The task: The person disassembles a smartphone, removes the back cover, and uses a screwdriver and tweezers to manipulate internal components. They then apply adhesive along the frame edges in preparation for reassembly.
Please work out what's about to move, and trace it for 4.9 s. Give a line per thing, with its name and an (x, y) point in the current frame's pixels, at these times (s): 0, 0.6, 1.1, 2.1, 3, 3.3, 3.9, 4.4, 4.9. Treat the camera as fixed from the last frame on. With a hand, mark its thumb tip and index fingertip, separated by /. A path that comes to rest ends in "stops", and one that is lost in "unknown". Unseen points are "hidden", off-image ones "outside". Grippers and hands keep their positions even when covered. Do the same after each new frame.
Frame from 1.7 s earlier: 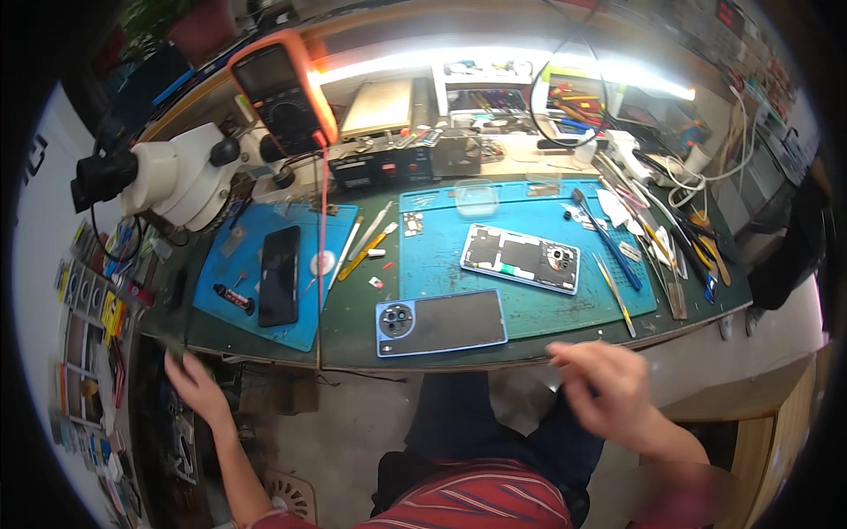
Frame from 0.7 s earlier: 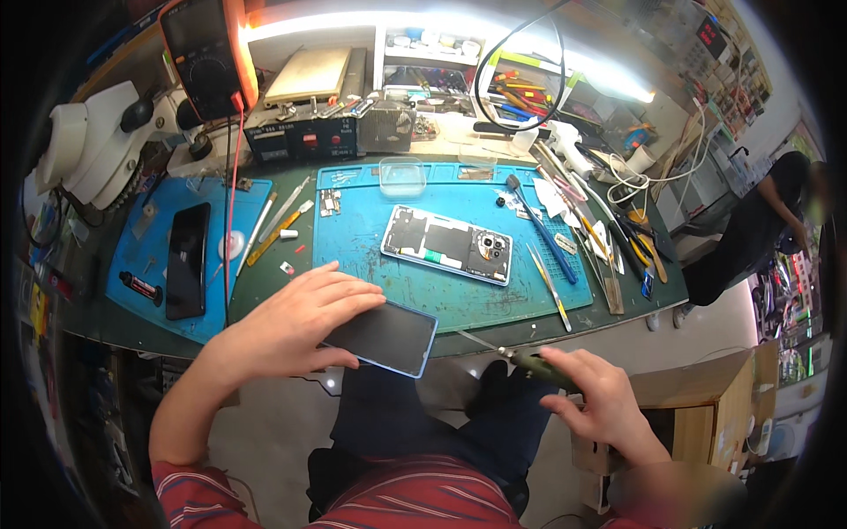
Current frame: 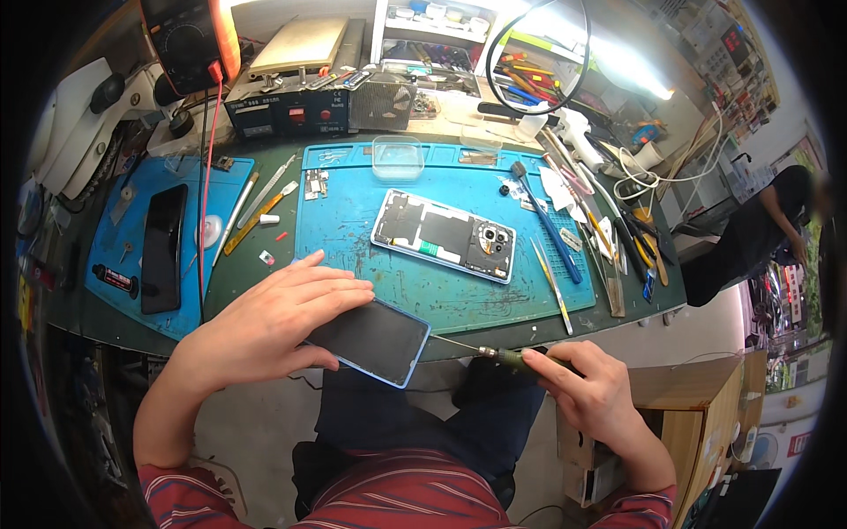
green rotary tool with thin metal tip: (520, 361) (512, 366) (506, 372) (499, 389) (492, 400) (488, 405) (508, 394) (473, 445) (539, 436)
blue phone back cover: (360, 333) hidden hidden (361, 335) (362, 334) (363, 323) (367, 305) (358, 306) (358, 306)
right hand: (552, 378)/(526, 353) (545, 384)/(516, 359) (542, 390)/(513, 369) (536, 407)/(504, 385) (534, 417)/(500, 394) (526, 423)/(496, 400) (522, 418)/(516, 386) (500, 461)/(479, 433) (547, 464)/(533, 425)

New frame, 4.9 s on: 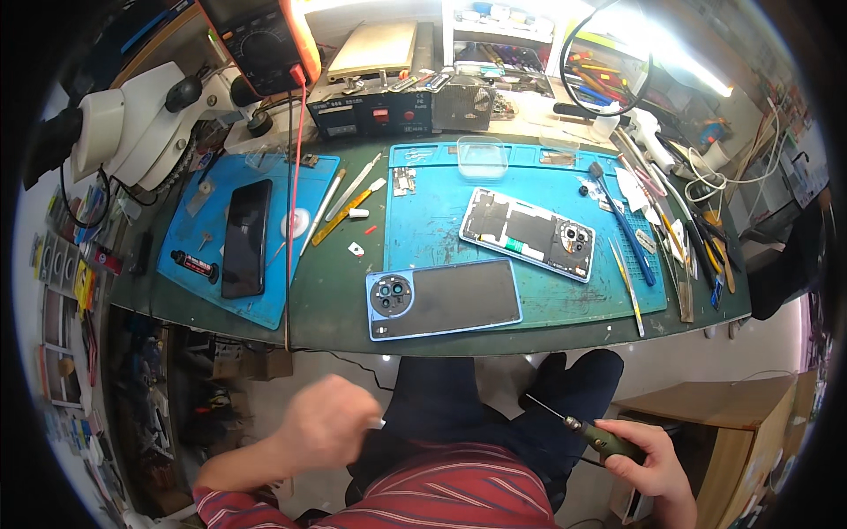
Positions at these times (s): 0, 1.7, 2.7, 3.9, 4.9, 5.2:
green rotary tool with thin metal tip: (601, 438) (553, 360) (536, 333) (535, 335) (530, 337) (527, 340)
blue phone back cover: (443, 299) (388, 359) (392, 353) stops
left hand: (370, 409)/(368, 413) (383, 387)/(398, 388) (376, 384)/(395, 380) (376, 381)/(395, 377) stops
right hand: (604, 467)/(597, 426) (586, 387)/(571, 354) (579, 362)/(550, 325) (583, 362)/(551, 328) (579, 368)/(545, 331) (579, 369)/(543, 333)

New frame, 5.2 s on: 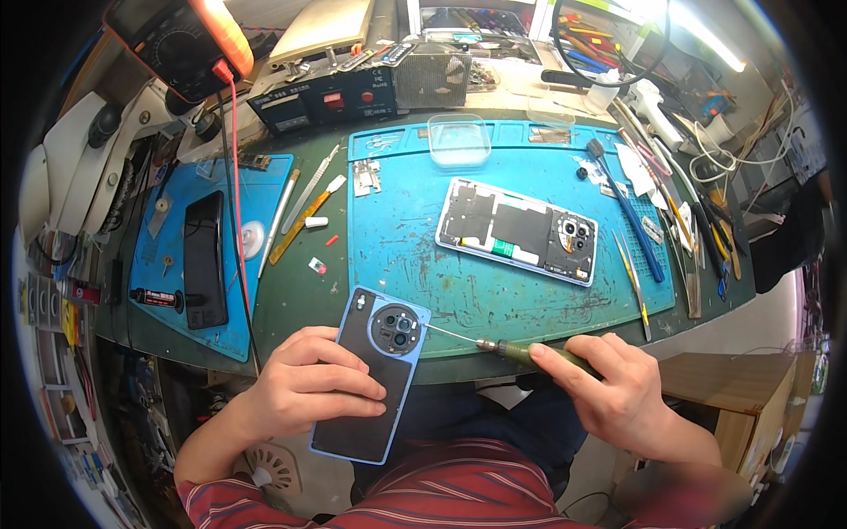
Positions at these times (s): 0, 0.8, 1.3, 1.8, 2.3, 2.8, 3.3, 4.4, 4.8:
green rotary tool with thin metal tip: (520, 353) (540, 387) (502, 462) (575, 453) (548, 398) (534, 378) (519, 376) (507, 394) (506, 399)
blue phone back cover: (371, 374) (386, 347) (383, 349) stops
left hand: (361, 406)/(378, 407) (361, 379)/(387, 364) (386, 436)/(383, 442) (250, 383)/(241, 391) (374, 356)/(330, 281) (388, 343)/(362, 304) (383, 340)/(365, 305) (385, 339)/(359, 298) (383, 339)/(356, 301)
right hand: (579, 380)/(539, 348) (574, 411)/(554, 387) (548, 475)/(520, 452) (588, 488)/(575, 440) (579, 428)/(567, 396) (577, 400)/(550, 380) (569, 399)/(533, 377) (555, 415)/(523, 398) (552, 418)/(521, 401)

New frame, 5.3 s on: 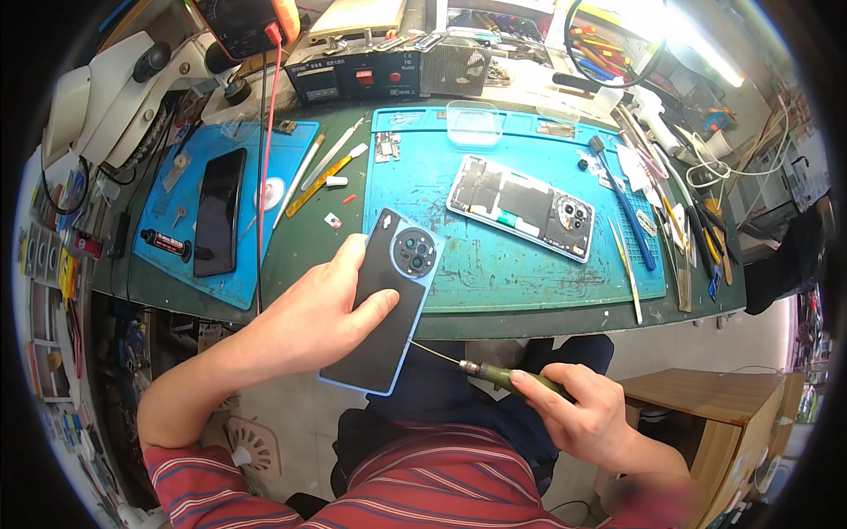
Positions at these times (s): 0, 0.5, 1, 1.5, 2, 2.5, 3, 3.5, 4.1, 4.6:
green rotary tool with thin metal tip: (500, 377) (495, 387) (497, 372) (493, 393) (490, 399) (545, 376) (493, 436) (544, 417) (517, 389) (505, 388)
blue phone back cover: (383, 302) (383, 302) (383, 302) (383, 302) (382, 302) (387, 291) (387, 291) (387, 291) (400, 289) (401, 287)
left hand: (391, 294)/(368, 260) (392, 293)/(371, 262) (393, 293)/(374, 263) (393, 293)/(373, 260) (393, 292)/(373, 261) (354, 277)/(347, 246) (370, 421)/(384, 417) (287, 401)/(279, 409) (399, 322)/(364, 234) (397, 319)/(363, 231)
right hand: (542, 402)/(515, 378) (538, 410)/(511, 387) (535, 401)/(511, 375) (529, 416)/(505, 393) (528, 423)/(504, 400) (551, 404)/(555, 374) (526, 451)/(509, 430) (562, 447)/(556, 406) (558, 410)/(532, 392) (550, 410)/(519, 391)

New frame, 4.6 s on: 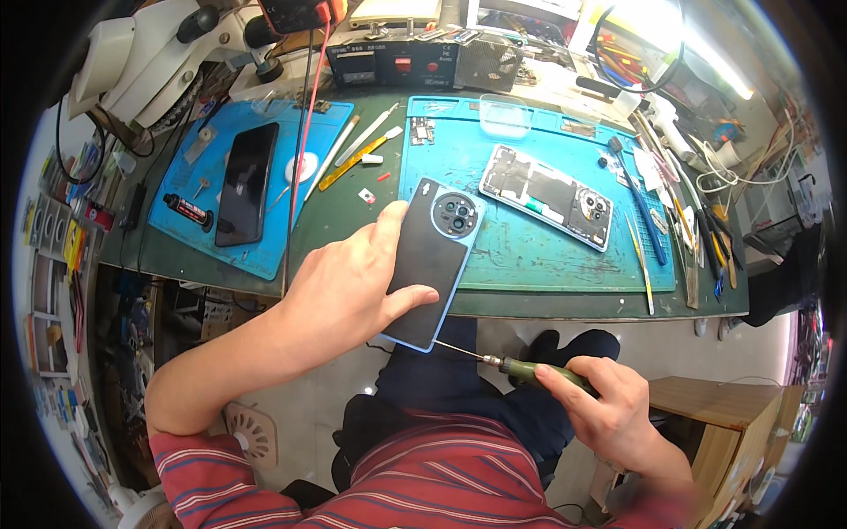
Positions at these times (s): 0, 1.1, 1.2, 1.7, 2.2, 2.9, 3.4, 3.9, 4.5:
green rotary tool with thin metal tip: (524, 370) (538, 380) (509, 406) (268, 379) (142, 203) hidden hidden hidden hidden
blue phone back cover: (430, 264) (427, 260) (427, 260) (427, 260) (427, 260) (427, 260) (427, 260) (420, 245) (383, 205)
metal tweezers with yellow band: (641, 263) (641, 263) (641, 263) (641, 263) (641, 263) (641, 263) (641, 263) (626, 237) hidden
left hand: (424, 297)/(395, 209) (413, 374)/(415, 332) (408, 393)/(411, 369) (285, 427)/(310, 359) (143, 219)/(129, 204) (342, 391)/(341, 376) (402, 398)/(426, 383) (406, 314)/(374, 233) (369, 258)/(332, 200)
right hand: (565, 395)/(539, 372) (556, 416)/(553, 380) (540, 433)/(531, 399) (337, 430)/(296, 379) (515, 405)/(518, 378) (532, 453)/(515, 455) (554, 411)/(544, 410) (621, 258)/(629, 237) (678, 169)/(681, 163)

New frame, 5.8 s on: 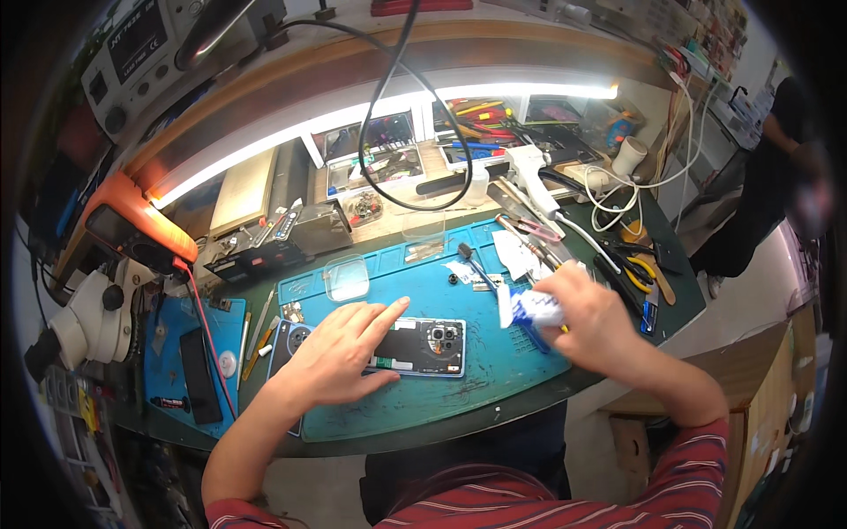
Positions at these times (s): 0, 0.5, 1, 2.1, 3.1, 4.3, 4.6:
opened smartphone with exposed internals: (404, 348) (427, 367) stops
white and blue glue tube: (536, 308) (545, 274) (519, 465) (489, 492) (423, 378) stops
small white glue cap: hidden hidden hidden (429, 489) (334, 416) (335, 415) hidden
blue-handled brush: (503, 296) (521, 266) (532, 277) stops
left hand: (395, 378)/(404, 301) (426, 404)/(413, 327) (459, 475)/(459, 454) (425, 491)/(428, 490) (348, 411)/(328, 408) (347, 411)/(329, 406) unknown
right hand: (549, 319)/(547, 290) (538, 290)/(547, 269) (494, 489)/(473, 451) (465, 518)/(445, 483) (399, 404)/(392, 391) stops

